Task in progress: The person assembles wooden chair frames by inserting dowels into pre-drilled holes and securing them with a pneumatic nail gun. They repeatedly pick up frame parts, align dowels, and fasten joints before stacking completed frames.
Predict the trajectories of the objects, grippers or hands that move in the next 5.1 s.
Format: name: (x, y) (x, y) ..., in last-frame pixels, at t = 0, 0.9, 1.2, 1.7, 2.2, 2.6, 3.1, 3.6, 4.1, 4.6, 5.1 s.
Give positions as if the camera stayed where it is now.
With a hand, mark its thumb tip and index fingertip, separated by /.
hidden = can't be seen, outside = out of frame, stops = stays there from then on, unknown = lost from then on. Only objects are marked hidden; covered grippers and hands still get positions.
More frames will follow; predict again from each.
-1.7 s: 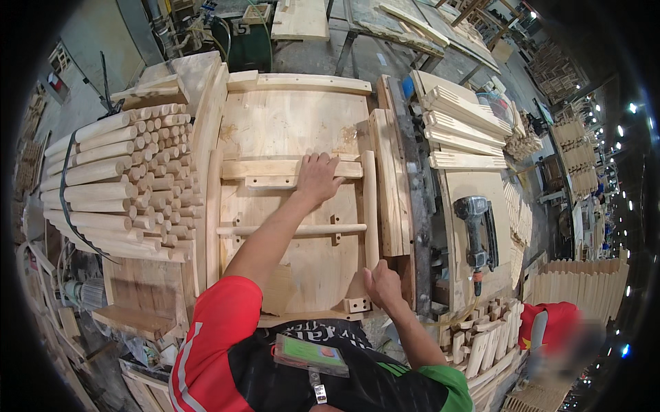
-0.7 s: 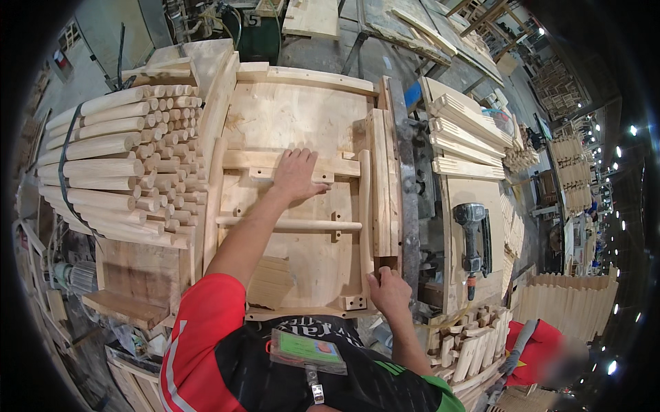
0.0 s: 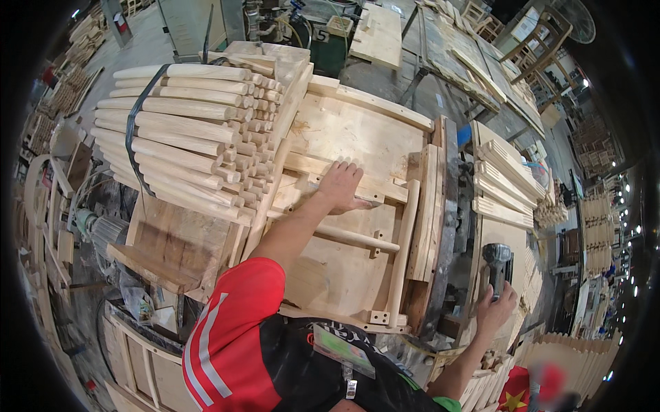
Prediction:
pneumatic nail gun: (498, 268) (436, 275) (392, 285) (392, 276) (355, 269) (298, 231) (301, 234) (453, 267) (493, 269) (491, 285) (491, 285)
assembled wooden chair frame: (338, 216) (338, 216) (338, 216) (338, 216) (338, 216) (338, 216) (338, 216) (338, 216) (334, 214) (353, 199) (416, 227)
left hand: (370, 205)/(360, 169) (389, 259)/(390, 258) (359, 274)/(368, 278) (363, 260)/(371, 266) (327, 266)/(340, 273) (276, 244)/(288, 243) (276, 243)/(289, 243) (282, 254)/(271, 239) (283, 254)/(273, 233) (280, 244)/(272, 218) (311, 287)/(295, 260)
right hand: (491, 287)/(507, 281) (429, 292)/(447, 273) (374, 309)/(394, 288) (376, 294)/(394, 280) (360, 303)/(360, 270) (307, 265)/(299, 233) (305, 268)/(298, 236) (447, 283)/(461, 275) (476, 270)/(487, 269) (411, 267)/(416, 259) (467, 329)/(479, 310)

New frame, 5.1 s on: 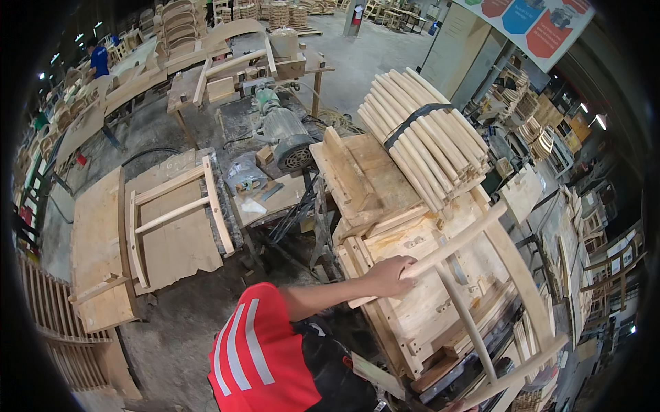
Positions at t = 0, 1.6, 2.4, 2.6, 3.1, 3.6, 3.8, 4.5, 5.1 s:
assembled wooden chair frame: (476, 309) (164, 218) (179, 225) (178, 225) (174, 224) (172, 222) (180, 219) stops
left hand: (411, 281)/(412, 260) (125, 226)/(126, 218) (137, 229)/(136, 221) (136, 227)/(137, 221) (134, 230)/(135, 226) (125, 215)/(120, 212) (161, 196)/(157, 188) (373, 363)/(378, 359) (367, 374)/(374, 371)
right hand: (464, 396)/(473, 396) (207, 186)/(211, 181) (223, 201)/(226, 188) (222, 200)/(225, 189) (215, 202)/(223, 188) (238, 226)/(247, 217) (305, 302)/(310, 296) outside outside

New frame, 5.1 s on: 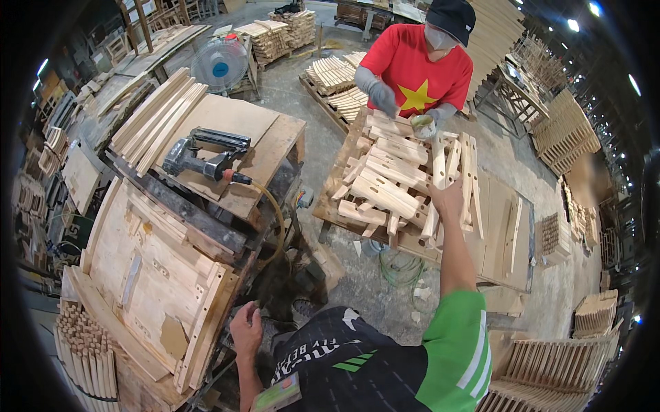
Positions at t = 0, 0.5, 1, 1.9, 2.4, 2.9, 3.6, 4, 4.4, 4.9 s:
curved wooden side rail with holes: (439, 170) (355, 193) (130, 297) (137, 344) (136, 344) (136, 344) (134, 338) (144, 346) (140, 341) (141, 339)
curved wooden side rail with holes: (454, 168) (384, 192) (144, 231) stops
round wooden dowel: hidden hidden hidden hidden hidden hidden (72, 312) (132, 319) (140, 315) (142, 313)
left hand: (256, 312)/(251, 303) (334, 315)/(330, 283) (180, 340)/(165, 332) (176, 369)/(176, 380) (175, 371)/(173, 378) (174, 370)/(171, 376) (173, 368)/(168, 373) (177, 372)/(172, 377) stops
right hand: (429, 188)/(461, 178) (345, 261)/(387, 234) (182, 257)/(183, 211) (169, 257)/(151, 229) (74, 353)/(66, 346) (67, 349)/(65, 339) (98, 251)/(103, 251) (165, 298)/(163, 295) (164, 291)/(157, 287) (162, 288)/(155, 289)

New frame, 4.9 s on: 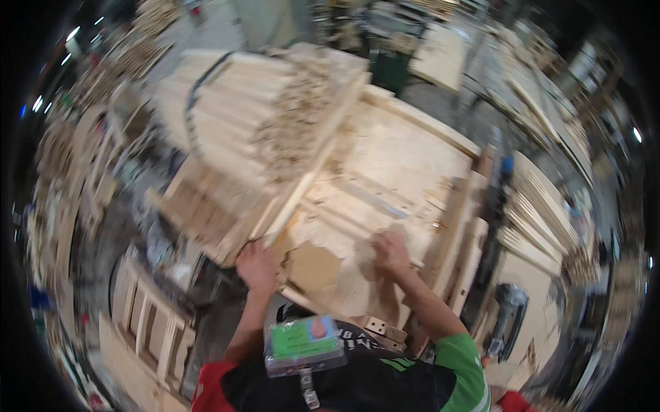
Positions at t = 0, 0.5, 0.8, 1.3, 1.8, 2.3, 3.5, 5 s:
curved wooden side rail with holes: (466, 273) (466, 273) (466, 273) (466, 273) (466, 273) (466, 273) (465, 272) (428, 257)
round wooden dowel: (342, 225) (362, 235) stops
flat curved wooden slat: hidden (528, 247) (535, 238) (432, 209) (384, 174) (376, 173) (383, 187) (383, 187)
left hand: (268, 250)/(261, 239) (259, 255)/(250, 242) (304, 253)/(300, 240) (389, 213)/(399, 183) (368, 203)/(369, 190) (365, 215)/(356, 220) (373, 221)/(367, 220) (383, 256)/(380, 245)
right hand: (373, 247)/(371, 237) (464, 233)/(478, 214) (502, 236)/(509, 220) (500, 236)/(520, 215) (421, 204)/(427, 183) (409, 196)/(414, 177) (443, 327)/(458, 323) (396, 303)/(408, 309)

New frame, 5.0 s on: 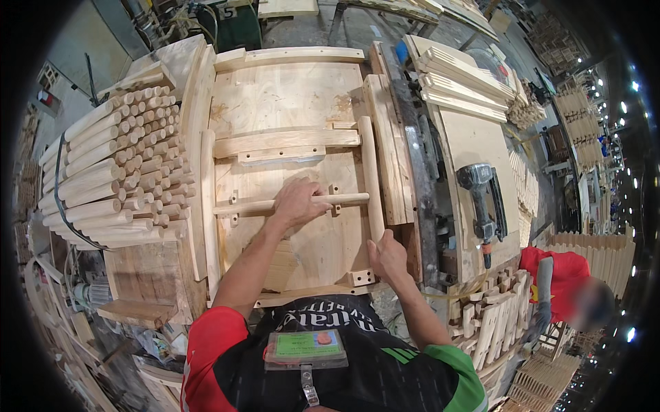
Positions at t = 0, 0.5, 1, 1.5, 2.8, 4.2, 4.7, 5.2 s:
pneumatic nail gun: (482, 198) (482, 198) (482, 198) (482, 198) (484, 191) (359, 230) (258, 223) (245, 219)
curved wooden side rail with holes: (372, 183) (372, 185) (372, 182) (369, 181) (348, 195) stops
flat curved wooden slat: (287, 141) (287, 141) (286, 141) (283, 140) (278, 144) (272, 144) stops
left hand: (328, 208)/(318, 199) (334, 186)/(324, 174) (340, 149)/(336, 129) (340, 148)/(335, 128) (309, 160)/(290, 127) (326, 227)/(340, 229) (243, 241)/(257, 235) (231, 239)/(244, 232)
right hand: (369, 243)/(383, 241) (367, 244)/(382, 241) (370, 246)/(385, 242) (370, 242)/(386, 241) (477, 203)/(495, 187) (352, 259)/(368, 233) (289, 248)/(263, 222) (266, 250)/(248, 222)

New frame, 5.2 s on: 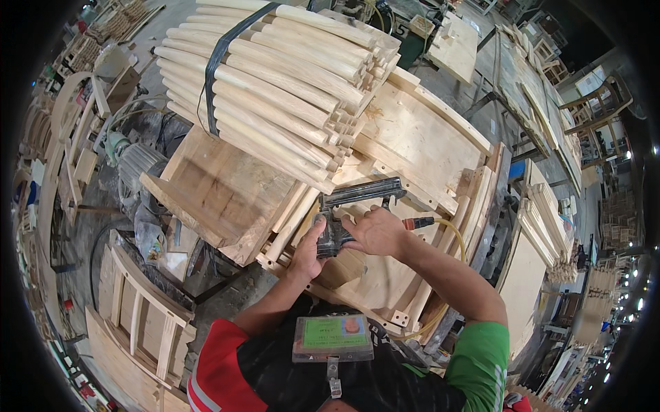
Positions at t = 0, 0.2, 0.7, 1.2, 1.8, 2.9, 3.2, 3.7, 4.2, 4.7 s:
pneumatic nail gun: (351, 213) (359, 229) (501, 293) (509, 300) stops
curved wooden side rail with holes: (304, 206) (304, 206) (304, 206) (325, 190) (320, 218) (156, 349) (136, 323) (117, 334) (113, 320) (123, 309)
curved wooden side rail with holes: (445, 242) (445, 242) (445, 242) (445, 242) (469, 280) (92, 324) (67, 268) (121, 371) (120, 364) (116, 365)
round wooden dowel: (381, 224) (381, 224) (381, 224) (381, 224) (412, 228) (175, 198) (144, 275) (133, 317) stops
flat curved wooden slat: (406, 174) (406, 174) (406, 174) (406, 174) (440, 185) (78, 146) (86, 243) (108, 305) stops
left hand: (320, 218)/(333, 220) (327, 226)/(339, 228) (336, 226)/(333, 207) (324, 230)/(320, 208) (332, 222)/(332, 196) (179, 312)/(197, 301) (110, 370)/(115, 344) (148, 370)/(145, 367) (153, 365)/(146, 360) (153, 368)/(146, 361)
right hand: (346, 248)/(347, 216) (354, 260)/(361, 227) (491, 303)/(502, 303) (448, 294)/(460, 292) (439, 301)/(442, 291) (230, 334)/(227, 324) (181, 304)/(185, 298) (173, 302)/(168, 289) stops

